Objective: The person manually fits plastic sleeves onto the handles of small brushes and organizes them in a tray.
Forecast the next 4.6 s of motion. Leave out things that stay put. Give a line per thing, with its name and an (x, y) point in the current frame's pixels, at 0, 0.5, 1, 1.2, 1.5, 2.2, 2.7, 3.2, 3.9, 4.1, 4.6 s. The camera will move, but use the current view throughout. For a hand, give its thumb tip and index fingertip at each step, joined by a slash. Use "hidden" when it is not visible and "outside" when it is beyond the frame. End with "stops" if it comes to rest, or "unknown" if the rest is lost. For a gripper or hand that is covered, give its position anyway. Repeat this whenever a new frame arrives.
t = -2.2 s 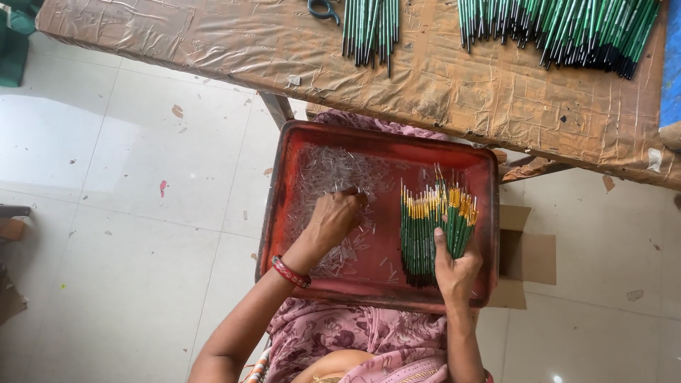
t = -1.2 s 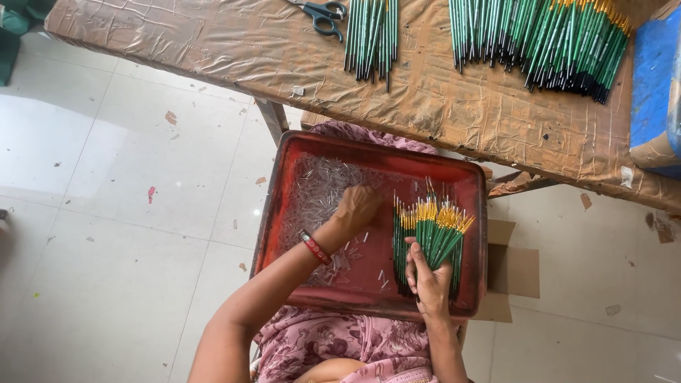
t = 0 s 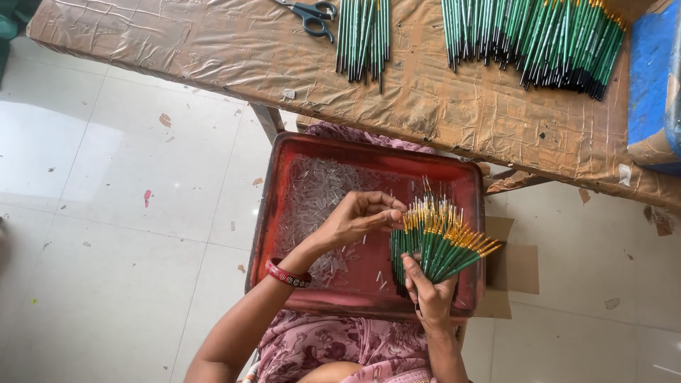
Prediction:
bunch of green paintbrushes: (445, 255) (442, 257) (441, 249) (443, 256) (447, 259) (444, 249) (446, 258) (441, 243) (444, 257) (425, 249) (442, 238)
single green paintbrush: hidden hidden hidden hidden hidden hidden (412, 246) (372, 251) (377, 254) stops
left hand: (393, 213)/(402, 209) (398, 213)/(406, 211) (387, 218)/(390, 212) (396, 208)/(406, 207) (401, 205)/(410, 205) (397, 216)/(400, 213) (401, 210)/(410, 210) (387, 223)/(385, 215) (404, 217)/(411, 214) (399, 208)/(399, 203) (382, 228)/(381, 223)
right hand: (408, 261)/(409, 257) (408, 258)/(407, 256) (414, 252)/(408, 246) (408, 259)/(409, 254) (411, 261)/(415, 253) (414, 254)/(407, 250) (412, 260)/(411, 252) (418, 249)/(409, 242) (412, 260)/(409, 257) (412, 254)/(410, 251) (422, 240)/(417, 238)

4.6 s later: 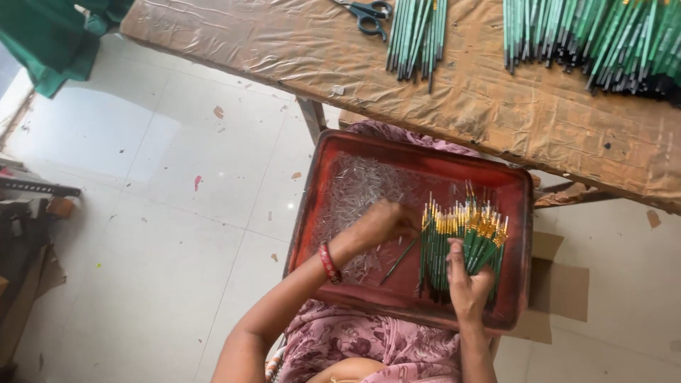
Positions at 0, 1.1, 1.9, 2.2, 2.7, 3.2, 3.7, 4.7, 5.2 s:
bunch of green paintbrushes: (478, 247) (455, 248) (488, 254) (498, 253) (494, 264) (493, 273) (485, 251) (472, 248) (482, 266)
left hand: (415, 231)/(414, 225) (409, 202)/(408, 202) (403, 213)/(407, 208) (413, 224)/(414, 219) (445, 221)/(450, 218) (446, 213)/(454, 214) (426, 223)/(428, 215) (421, 227)/(422, 212) (434, 206)/(446, 205)
right hand: (456, 247)/(451, 244) (433, 253)/(418, 257) (467, 252)/(452, 239) (473, 252)/(457, 244) (454, 264)/(451, 265) (449, 264)/(448, 261) (458, 253)/(446, 246) (453, 251)/(447, 243) (444, 266)/(440, 263)

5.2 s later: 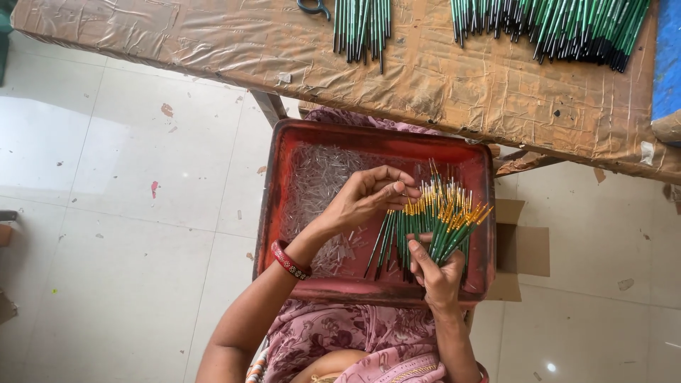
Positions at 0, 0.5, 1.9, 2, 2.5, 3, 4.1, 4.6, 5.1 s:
bunch of green paintbrushes: (449, 238) (425, 227) (429, 227) (437, 224) (441, 235) (449, 244) (446, 242) (440, 225) (444, 240)
left hand: (398, 185)/(411, 183) (392, 192)/(392, 180) (363, 196)/(357, 195) (364, 200)/(357, 193) (394, 204)/(400, 200) (399, 192)/(411, 189) (399, 195)/(411, 193) (390, 209)/(393, 200) (396, 194)/(410, 190)
right hand: (413, 243)/(410, 240) (411, 232)/(409, 231) (416, 236)/(403, 230) (424, 233)/(412, 227) (412, 243)/(407, 245) (412, 249)/(411, 248) (413, 249)/(413, 245) (425, 231)/(421, 219) (414, 248)/(410, 245)

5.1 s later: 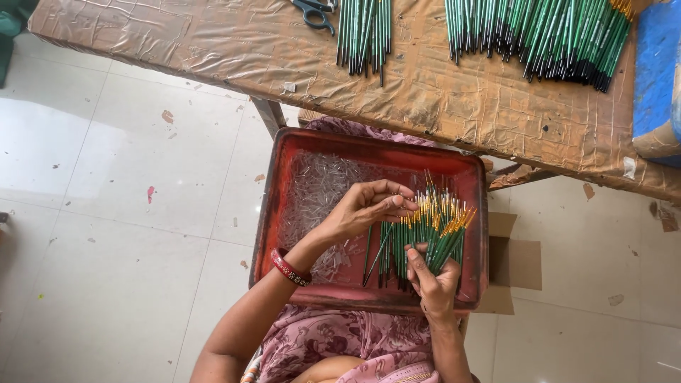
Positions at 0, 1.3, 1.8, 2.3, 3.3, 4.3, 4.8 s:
bunch of green paintbrushes: (442, 245) (439, 245) (427, 228) (434, 232) (448, 231) (440, 244) (436, 233)
left hand: (396, 198)/(409, 195) (397, 196)/(407, 197) (382, 200)/(375, 200) (337, 210)/(335, 201) (354, 206)/(354, 203) (398, 201)/(407, 201) (395, 212)/(398, 207)
right hand: (412, 252)/(408, 249) (411, 254)/(407, 251) (419, 236)/(418, 230) (420, 239)/(409, 243) (436, 236)/(424, 224) (411, 253)/(407, 248) (421, 241)/(412, 232)

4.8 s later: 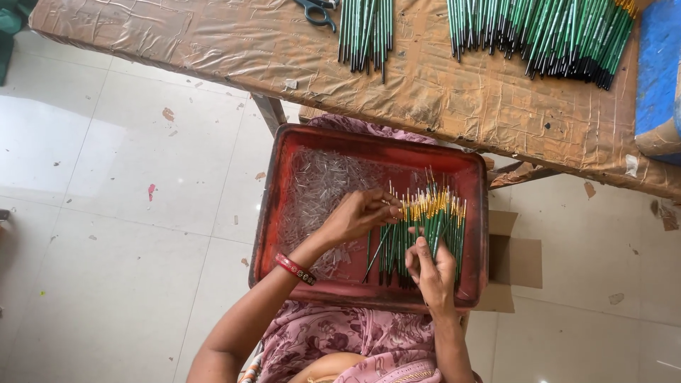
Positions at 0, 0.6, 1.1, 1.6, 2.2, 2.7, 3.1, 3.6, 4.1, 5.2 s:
bunch of green paintbrushes: (434, 232) (430, 241) (427, 231) (440, 247) (425, 228) (433, 243) (430, 238) (453, 224) (416, 232) (424, 241)
left hand: (393, 211)/(397, 206) (400, 208)/(406, 206) (393, 219)/(393, 212) (396, 200)/(409, 197) (388, 207)/(387, 192) (395, 196)/(406, 195) (402, 206)/(399, 208) (325, 213)/(327, 215) (345, 202)/(348, 205) (398, 202)/(400, 196)
right hand: (420, 239)/(410, 231) (407, 248)/(403, 246) (418, 242)/(410, 233) (410, 255)/(409, 253) (412, 236)/(417, 225) (408, 251)/(405, 248) (410, 247)/(402, 242) (437, 234)/(433, 224) (409, 242)/(401, 236) (407, 247)/(402, 243)

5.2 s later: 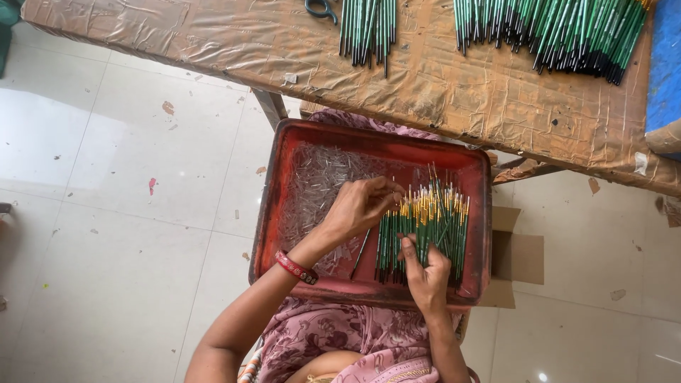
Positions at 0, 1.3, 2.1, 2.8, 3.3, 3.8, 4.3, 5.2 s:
bunch of green paintbrushes: (425, 236) (430, 224) (434, 241) (421, 232) (430, 245) (429, 223) (432, 245) (416, 232)
left hand: (398, 197)/(400, 191) (388, 212)/(389, 201) (396, 196)/(409, 194) (397, 212)/(400, 204) (401, 203)/(412, 203) (388, 212)/(389, 201) (396, 194)/(410, 190) (398, 210)/(403, 203)
right hand: (407, 242)/(402, 238) (422, 237)/(417, 227) (410, 252)/(411, 256) (414, 239)/(407, 236) (412, 248)/(410, 251) (425, 234)/(416, 224) (409, 250)/(404, 242) (414, 244)/(407, 234)

